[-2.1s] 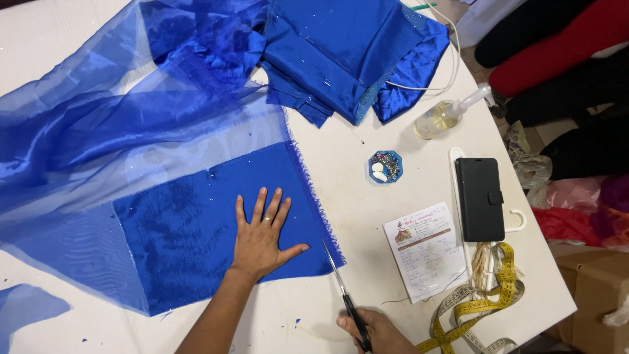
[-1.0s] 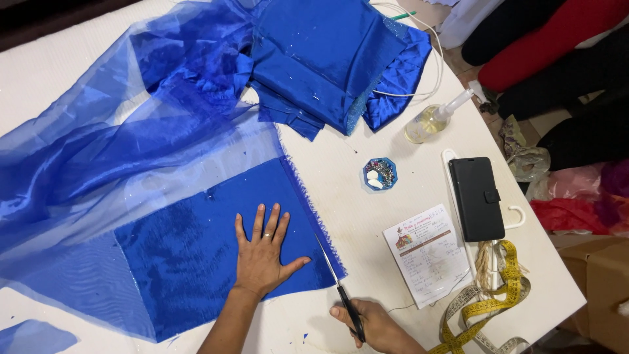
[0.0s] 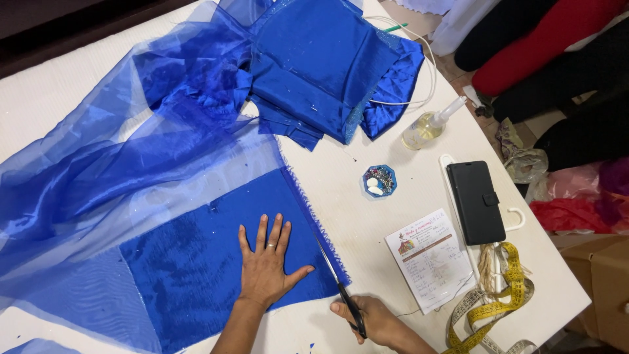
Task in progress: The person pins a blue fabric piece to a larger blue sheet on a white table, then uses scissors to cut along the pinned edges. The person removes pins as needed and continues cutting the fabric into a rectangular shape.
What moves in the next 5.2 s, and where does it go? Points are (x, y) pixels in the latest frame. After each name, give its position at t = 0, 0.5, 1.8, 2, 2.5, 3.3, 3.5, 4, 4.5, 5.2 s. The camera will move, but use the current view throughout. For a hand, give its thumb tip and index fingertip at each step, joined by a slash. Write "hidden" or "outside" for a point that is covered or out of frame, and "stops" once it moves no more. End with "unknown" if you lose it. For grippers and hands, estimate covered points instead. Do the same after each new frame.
black-handled scissors: (341, 287) (338, 276) (327, 255) (326, 253) (320, 245) (314, 236) (313, 234) (309, 229) (306, 225) (303, 218)
right hand: (331, 302)/(338, 318) (327, 291)/(347, 313) (313, 268)/(337, 291) (312, 266)/(336, 289) (306, 257)/(323, 277) (298, 247)/(319, 269) (298, 246)/(319, 268) (291, 240)/(313, 262) (290, 235)/(312, 257) (285, 227)/(305, 244)

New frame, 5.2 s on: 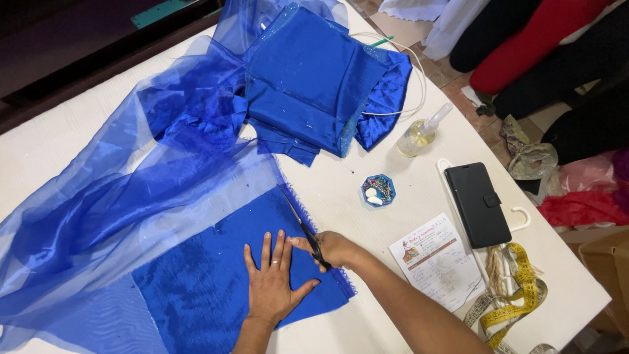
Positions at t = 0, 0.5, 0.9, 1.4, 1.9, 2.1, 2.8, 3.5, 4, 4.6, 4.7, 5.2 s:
black-handled scissors: (306, 229) (307, 228) (353, 243) (354, 240) (354, 240) (354, 240) (362, 250) (307, 231) (297, 225) (316, 203) (314, 189) (321, 169)
small sewing pin: hidden hidden hidden (295, 181) (299, 161) (343, 153) hidden hidden hidden hidden hidden hidden
left hand: (318, 280)/(290, 235) (318, 279)/(290, 235) (320, 266)/(292, 231) (294, 213)/(282, 191) (294, 215)/(283, 192) (295, 216)/(283, 192) (291, 215)/(280, 195) (286, 216)/(279, 197) stops
right hand: (289, 239)/(311, 255) (290, 242)/(314, 259) (374, 270)/(379, 262) (298, 185)/(295, 181) (310, 176)/(310, 176) (348, 171)/(352, 168) (377, 277)/(379, 271) (310, 241)/(321, 262) (297, 235)/(310, 251) (325, 216)/(335, 224) (331, 204)/(341, 207) (350, 183)/(353, 179)

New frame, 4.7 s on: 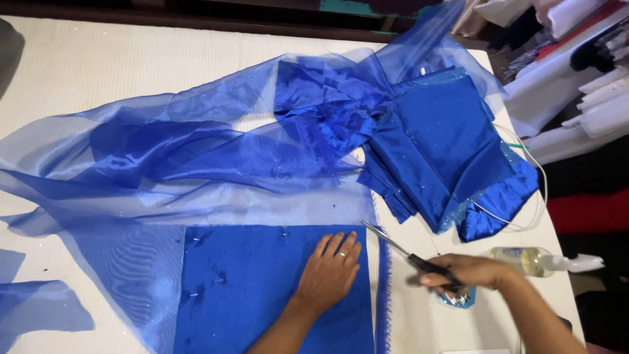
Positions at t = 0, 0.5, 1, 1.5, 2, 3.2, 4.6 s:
black-handled scissors: (412, 259) (425, 241) (404, 226) (399, 224) (396, 222) (375, 224) (343, 226)
right hand: (419, 282)/(420, 287) (445, 272)/(443, 266) (424, 252)/(419, 246) (422, 251)/(415, 242) (421, 250)/(415, 241) (391, 250)/(394, 242) (359, 250)/(371, 238)

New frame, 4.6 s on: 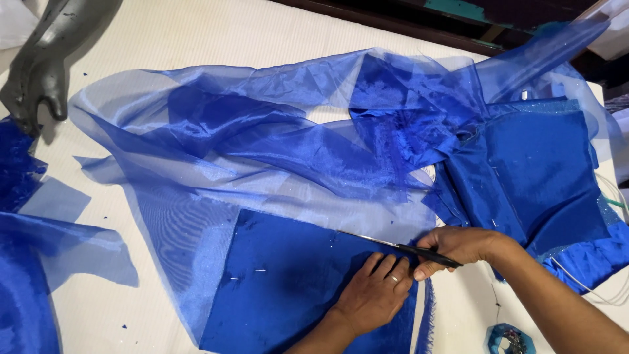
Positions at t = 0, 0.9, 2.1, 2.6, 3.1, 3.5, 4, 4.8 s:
black-handled scissors: (405, 249) (383, 244) (373, 240) (364, 239) (357, 239) (352, 239) (344, 238) (328, 232)
left hand: (406, 292)/(413, 270) (407, 291)/(403, 282) (403, 310)/(391, 301) (294, 276)/(263, 226) stops
right hand: (416, 279)/(430, 268) (394, 272)/(413, 263) (385, 271)/(402, 255) (375, 271)/(390, 258) (366, 270)/(383, 257) (364, 269)/(380, 257) (352, 266)/(371, 254) (333, 261)/(353, 247)

